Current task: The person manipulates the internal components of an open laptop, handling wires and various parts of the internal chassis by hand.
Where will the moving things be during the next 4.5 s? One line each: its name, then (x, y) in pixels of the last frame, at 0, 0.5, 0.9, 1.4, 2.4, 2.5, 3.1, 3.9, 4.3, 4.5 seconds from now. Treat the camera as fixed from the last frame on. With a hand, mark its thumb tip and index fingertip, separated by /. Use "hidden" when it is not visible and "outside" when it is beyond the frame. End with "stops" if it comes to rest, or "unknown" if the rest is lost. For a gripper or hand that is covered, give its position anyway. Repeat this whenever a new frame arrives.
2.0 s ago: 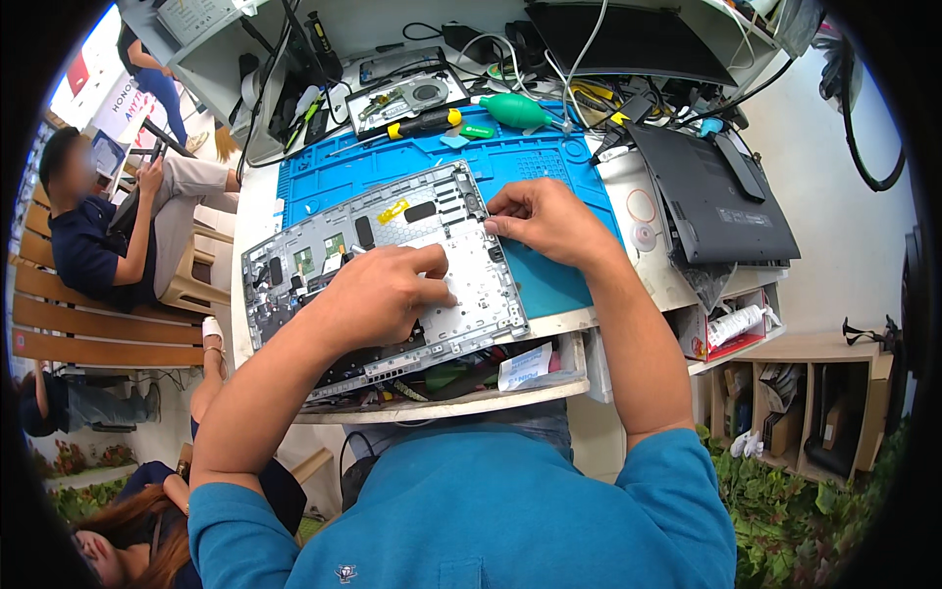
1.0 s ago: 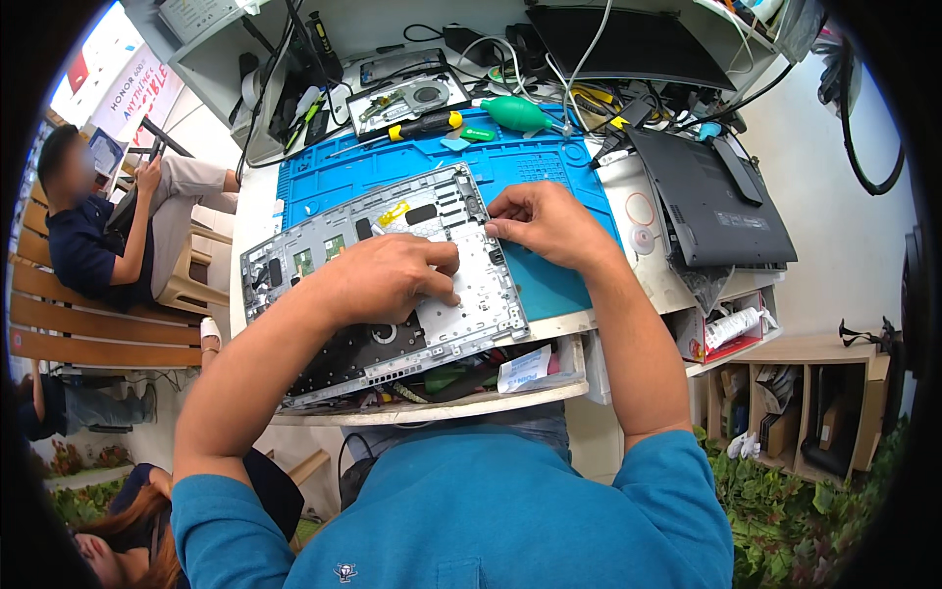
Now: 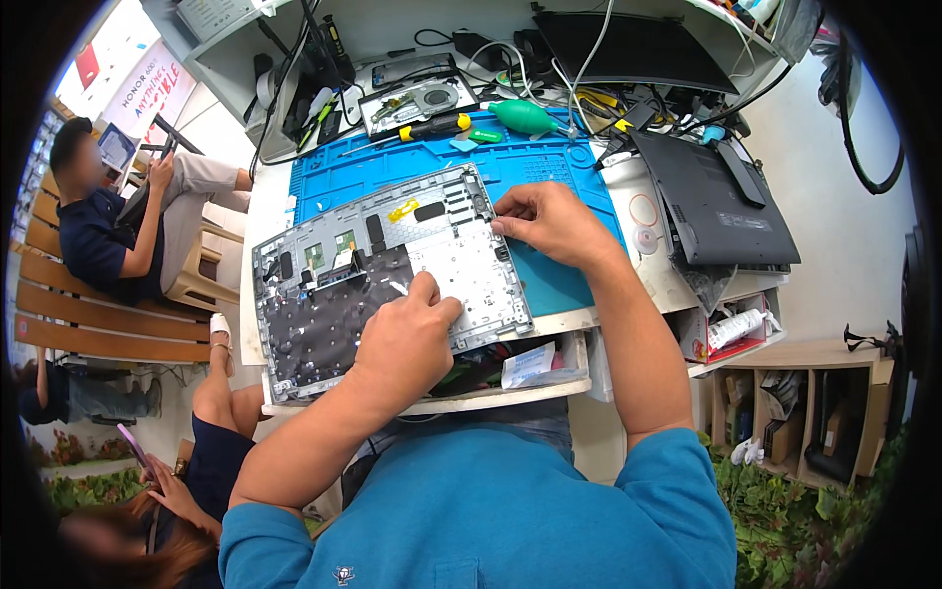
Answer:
thin metal pry tool: (400, 289) (373, 247) hidden hidden hidden hidden hidden hidden hidden hidden
left hand: (435, 329)/(453, 315) (417, 303)/(455, 302) (416, 293)/(458, 299) (430, 310)/(455, 305) (424, 297)/(448, 284) (423, 294)/(443, 284) (427, 291)/(439, 285) (448, 294)/(462, 288) (429, 281)/(440, 274) (429, 280)/(441, 274)

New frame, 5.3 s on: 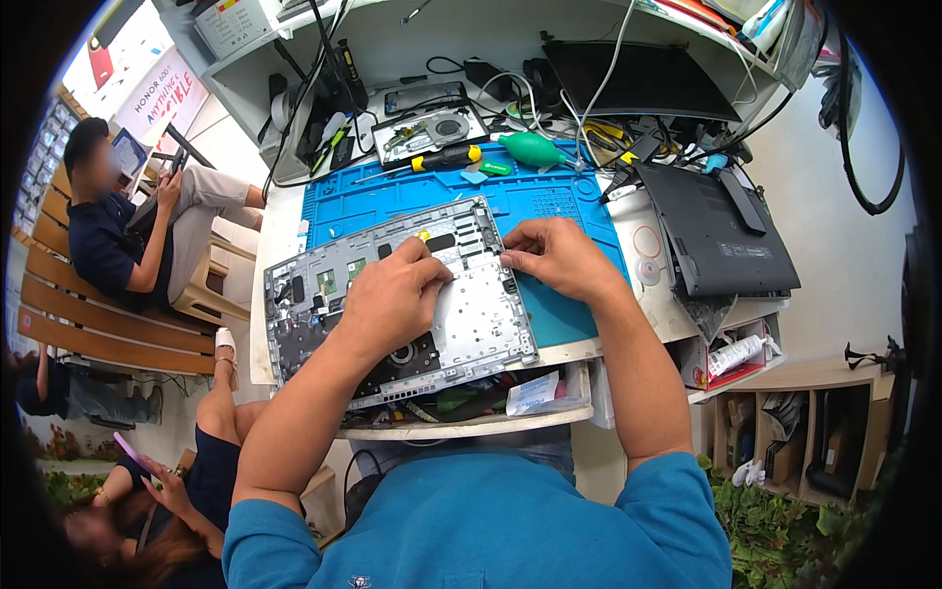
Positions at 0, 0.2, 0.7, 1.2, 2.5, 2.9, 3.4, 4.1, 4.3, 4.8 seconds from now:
left hand: (436, 285)/(443, 282) (433, 287)/(445, 282) (420, 277)/(448, 276) (416, 269)/(451, 273) (433, 277)/(447, 272) (430, 272)/(450, 268) (421, 272)/(450, 267) (427, 264)/(448, 258) (421, 266)/(437, 257) (418, 275)/(429, 270)

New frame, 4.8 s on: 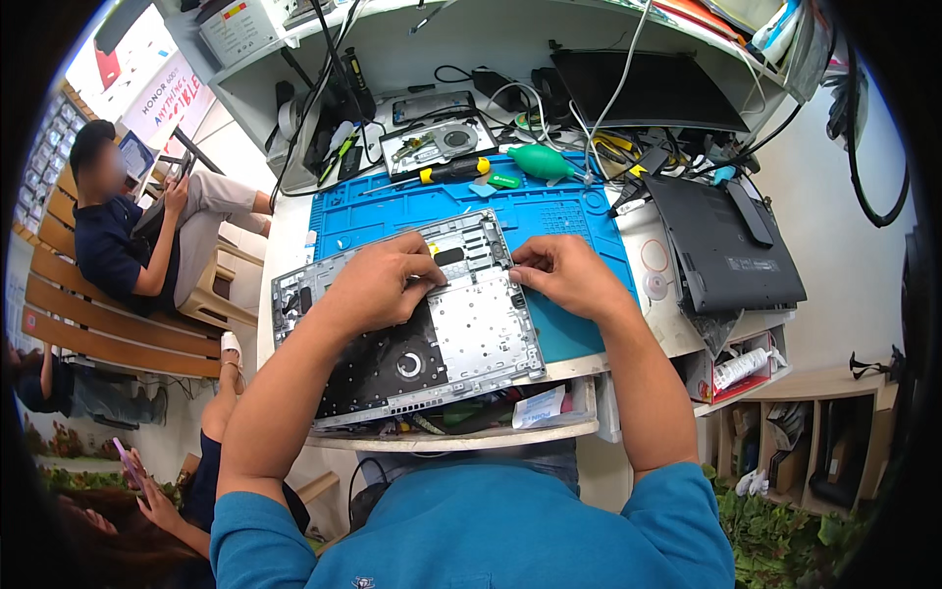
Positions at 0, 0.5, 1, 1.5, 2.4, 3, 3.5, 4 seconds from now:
thin metal pry tool: hidden hidden hidden hidden hidden hidden (370, 232) (391, 214)
left hand: (426, 288)/(437, 283) (431, 282)/(447, 278) (426, 287)/(439, 283) (427, 293)/(440, 286) (428, 280)/(441, 275) (426, 288)/(440, 283) (416, 285)/(442, 286) (409, 280)/(443, 285)

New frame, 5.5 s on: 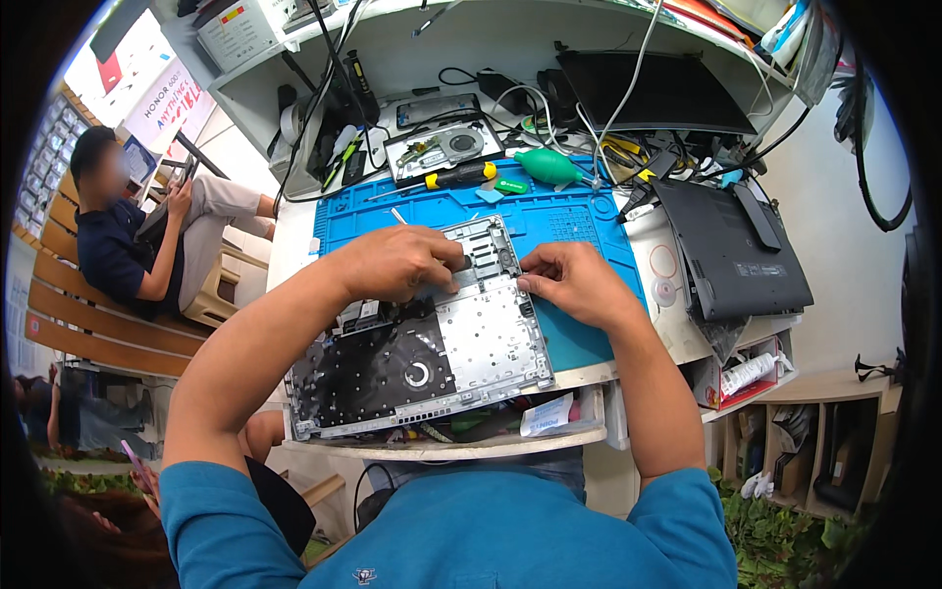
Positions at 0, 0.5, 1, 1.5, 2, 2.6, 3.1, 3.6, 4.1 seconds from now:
thin metal pry tool: (400, 218) (409, 209) (399, 215) (388, 222) hidden hidden hidden (351, 252) hidden
left hand: (413, 289)/(451, 292) (426, 280)/(452, 291) (418, 285)/(452, 290) (420, 286)/(452, 289) (422, 290)/(441, 285) (418, 284)/(438, 279) (410, 299)/(431, 295) (412, 298)/(437, 298) (413, 286)/(436, 285)

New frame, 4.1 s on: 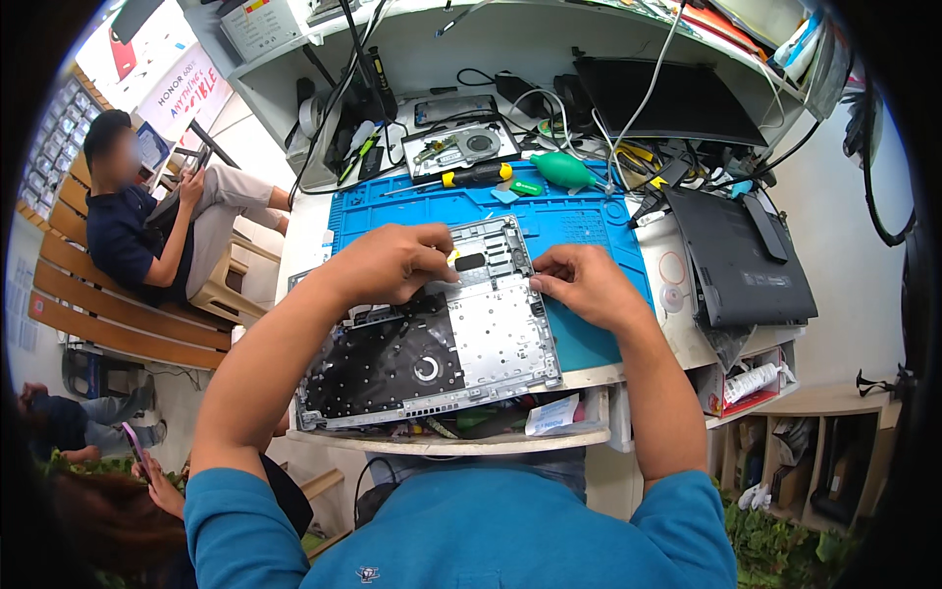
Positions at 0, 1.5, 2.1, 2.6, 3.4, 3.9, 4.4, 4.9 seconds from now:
thin metal pry tool: hidden (396, 219) (359, 247) hidden hidden hidden hidden hidden

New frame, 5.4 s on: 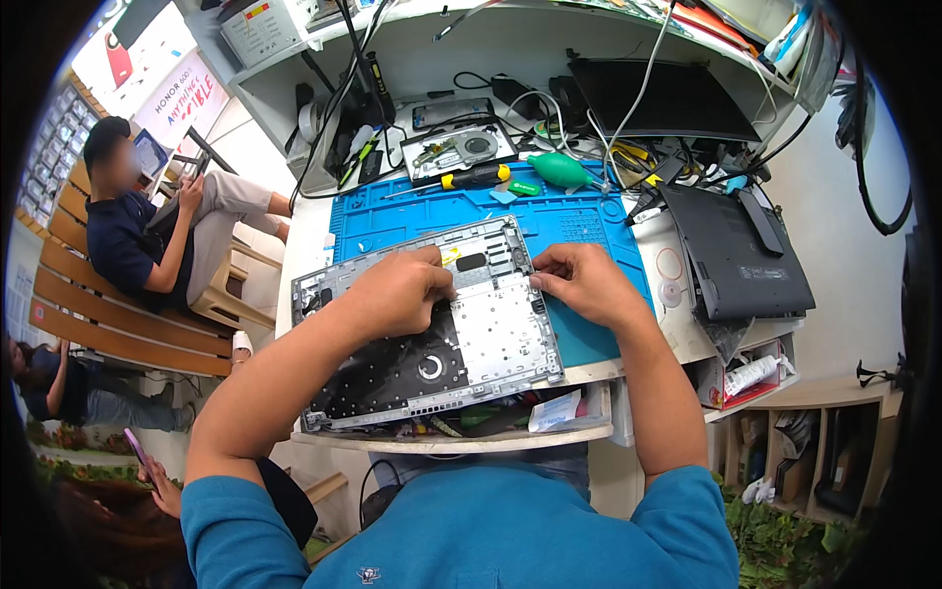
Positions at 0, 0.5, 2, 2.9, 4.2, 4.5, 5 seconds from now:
thin metal pry tool: hidden (365, 247) hidden hidden (401, 347) (402, 346) hidden
left hand: (434, 297)/(448, 299) (422, 293)/(448, 296) (373, 285)/(389, 274) (347, 315)/(359, 302) (387, 352)/(394, 348) stops
right hand: (532, 282)/(533, 269) (533, 282)/(533, 271) (461, 305)/(456, 287) (442, 312)/(445, 299) (460, 366)/(423, 353) stops

